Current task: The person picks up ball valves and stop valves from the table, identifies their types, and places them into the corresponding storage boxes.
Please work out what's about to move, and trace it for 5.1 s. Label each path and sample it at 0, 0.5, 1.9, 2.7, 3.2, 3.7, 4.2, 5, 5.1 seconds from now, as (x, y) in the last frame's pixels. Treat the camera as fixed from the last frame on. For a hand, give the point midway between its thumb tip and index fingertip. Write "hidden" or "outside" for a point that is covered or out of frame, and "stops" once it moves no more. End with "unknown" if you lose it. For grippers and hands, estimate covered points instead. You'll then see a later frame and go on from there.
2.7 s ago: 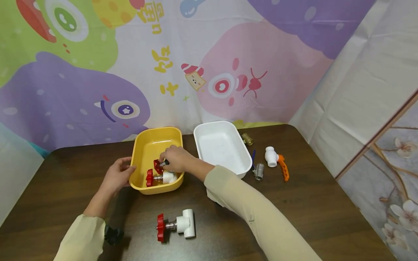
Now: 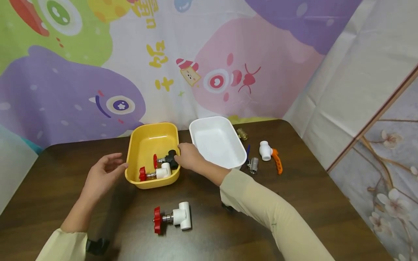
white stop valve with red handwheel: (174, 217) (174, 217) (174, 217) (174, 217) (173, 217) (168, 209) (159, 186) (152, 160) (151, 159)
left hand: (127, 157) (151, 173) (176, 212) (178, 214) (178, 213) (173, 205) (164, 185) (157, 161) (156, 159)

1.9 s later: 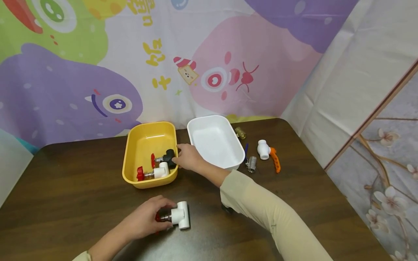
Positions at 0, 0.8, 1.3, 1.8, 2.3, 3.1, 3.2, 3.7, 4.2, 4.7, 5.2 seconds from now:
white stop valve with red handwheel: (172, 217) (173, 217) (172, 217) (166, 208) (156, 186) (149, 159) (149, 158) (146, 156) (144, 152) (142, 152) (140, 149)
left hand: (174, 212) (176, 214) (176, 213) (171, 204) (162, 185) (154, 160) (153, 159) (151, 156) (150, 153) (147, 152) (147, 149)

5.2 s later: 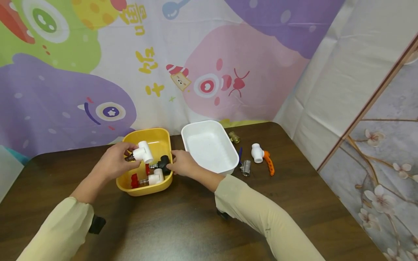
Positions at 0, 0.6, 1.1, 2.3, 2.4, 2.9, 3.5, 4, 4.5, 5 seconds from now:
white stop valve with red handwheel: (135, 155) (138, 152) (140, 149) (142, 148) (142, 148) (142, 149) (144, 150) stops
left hand: (141, 156) (144, 153) (146, 150) (147, 149) (147, 149) (148, 150) (149, 151) stops

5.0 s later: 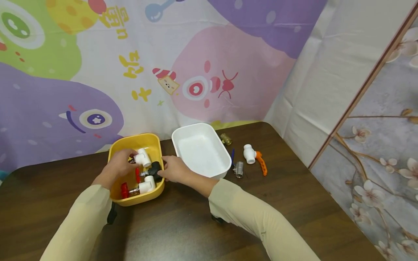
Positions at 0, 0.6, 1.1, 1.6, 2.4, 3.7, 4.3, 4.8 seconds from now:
left hand: (141, 159) (141, 159) (142, 159) (142, 158) (144, 153) (159, 151) (169, 150) (174, 150)
right hand: (160, 163) (161, 163) (161, 163) (161, 163) (160, 162) (182, 147) (188, 146) (196, 143)

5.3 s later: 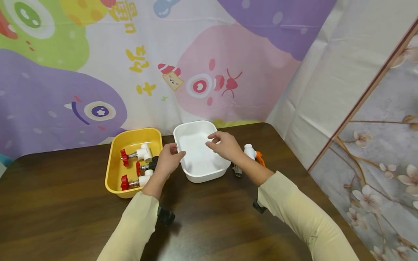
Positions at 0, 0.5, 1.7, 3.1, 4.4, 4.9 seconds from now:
white ball valve with orange lever: (253, 154) (253, 154) (253, 154) (251, 154) (253, 149) (249, 145)
right hand: (205, 140) (216, 139) (246, 141) (245, 150) (247, 147) (243, 143)

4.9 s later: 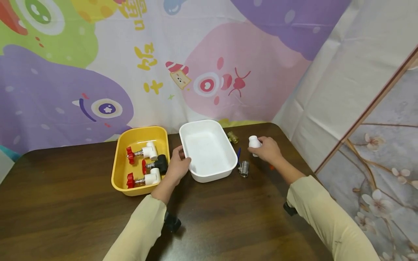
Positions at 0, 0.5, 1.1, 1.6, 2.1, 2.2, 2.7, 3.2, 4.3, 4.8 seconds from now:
white ball valve with orange lever: (257, 146) (253, 141) (245, 137) (240, 135) (233, 135) (232, 135) (227, 135) (222, 135) (208, 138) (205, 139)
right hand: (250, 143) (246, 140) (238, 136) (232, 135) (226, 135) (224, 134) (219, 134) (215, 134) (203, 138) (200, 139)

